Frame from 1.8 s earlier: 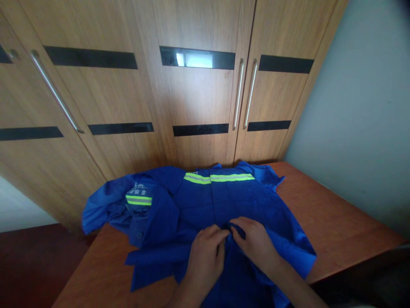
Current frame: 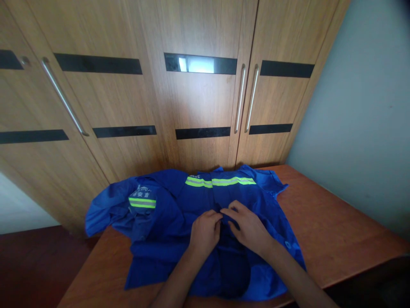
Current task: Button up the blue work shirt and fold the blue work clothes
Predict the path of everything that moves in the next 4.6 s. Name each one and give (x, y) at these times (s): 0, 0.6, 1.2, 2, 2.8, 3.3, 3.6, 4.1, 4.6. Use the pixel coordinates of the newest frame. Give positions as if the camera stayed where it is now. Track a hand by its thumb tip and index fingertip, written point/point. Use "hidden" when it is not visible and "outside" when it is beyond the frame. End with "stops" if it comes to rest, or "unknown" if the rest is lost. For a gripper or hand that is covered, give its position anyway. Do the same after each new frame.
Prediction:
left hand: (217, 222)/(225, 219) (216, 221)/(223, 217) (216, 220)/(224, 218) (216, 220)/(223, 216) (204, 213)/(215, 211) (204, 227)/(215, 225) (217, 215)/(222, 212) (216, 214)/(220, 214) (214, 207)/(223, 205)
right hand: (232, 221)/(221, 211) (236, 222)/(233, 226) (238, 217)/(246, 227) (227, 223)/(223, 219) (250, 201)/(243, 198) (247, 218)/(234, 211) (226, 218)/(217, 209) (228, 214)/(222, 211) (228, 204)/(224, 203)

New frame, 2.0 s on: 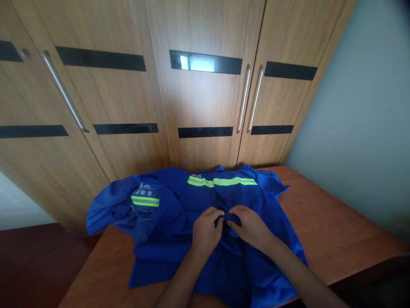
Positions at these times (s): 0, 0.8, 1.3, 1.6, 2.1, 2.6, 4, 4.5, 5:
left hand: (220, 219)/(227, 215) (208, 212)/(220, 210) (208, 226)/(219, 224) (221, 214)/(226, 211) (219, 213)/(223, 213) (218, 206)/(226, 204) (219, 206)/(223, 199) stops
right hand: (231, 222)/(227, 218) (254, 200)/(246, 197) (251, 217)/(237, 211) (229, 217)/(220, 208) (231, 213)/(225, 211) (231, 204)/(227, 203) (229, 194)/(223, 193) (234, 191)/(231, 187) (227, 202)/(224, 200)

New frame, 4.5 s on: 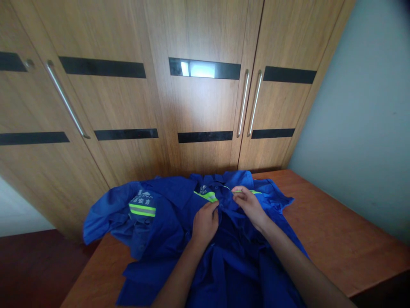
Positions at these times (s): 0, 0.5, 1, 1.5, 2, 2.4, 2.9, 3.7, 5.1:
left hand: (216, 210)/(223, 203) (216, 212)/(223, 204) (218, 211)/(223, 208) (215, 212)/(223, 210) (208, 208)/(214, 205) (198, 209)/(200, 218) (217, 215)/(225, 212) (212, 212)/(221, 210) (179, 275)/(190, 262)
right hand: (234, 198)/(231, 193) (227, 210)/(224, 208) (225, 210)/(223, 212) (224, 212)/(224, 212) (244, 191)/(240, 189) (261, 211)/(256, 214) (230, 216)/(224, 212) (224, 209)/(219, 207) (268, 252)/(258, 222)

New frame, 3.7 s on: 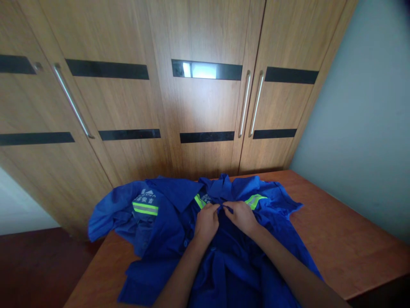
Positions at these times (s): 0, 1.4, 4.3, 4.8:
blue work shirt with reflective stripes: (227, 245) (234, 232) (142, 195) (142, 194)
left hand: (214, 212)/(223, 210) (182, 273)/(192, 260) (136, 217)/(132, 219) (162, 165)/(153, 153)
right hand: (226, 208)/(221, 207) (269, 252)/(260, 222) (227, 228)/(220, 218) (227, 228)/(220, 220)

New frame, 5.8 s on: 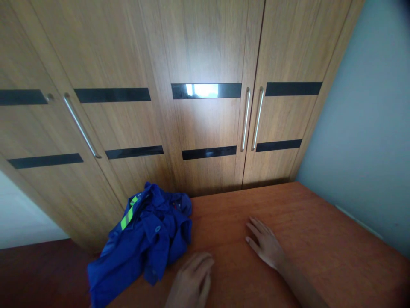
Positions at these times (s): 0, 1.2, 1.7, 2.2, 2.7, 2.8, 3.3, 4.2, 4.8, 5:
right hand: (248, 239)/(247, 226) (255, 236)/(262, 220) (252, 238)/(259, 222) (252, 239)/(259, 223) (251, 241)/(254, 228) (245, 243)/(245, 230) (226, 246)/(217, 235) stops

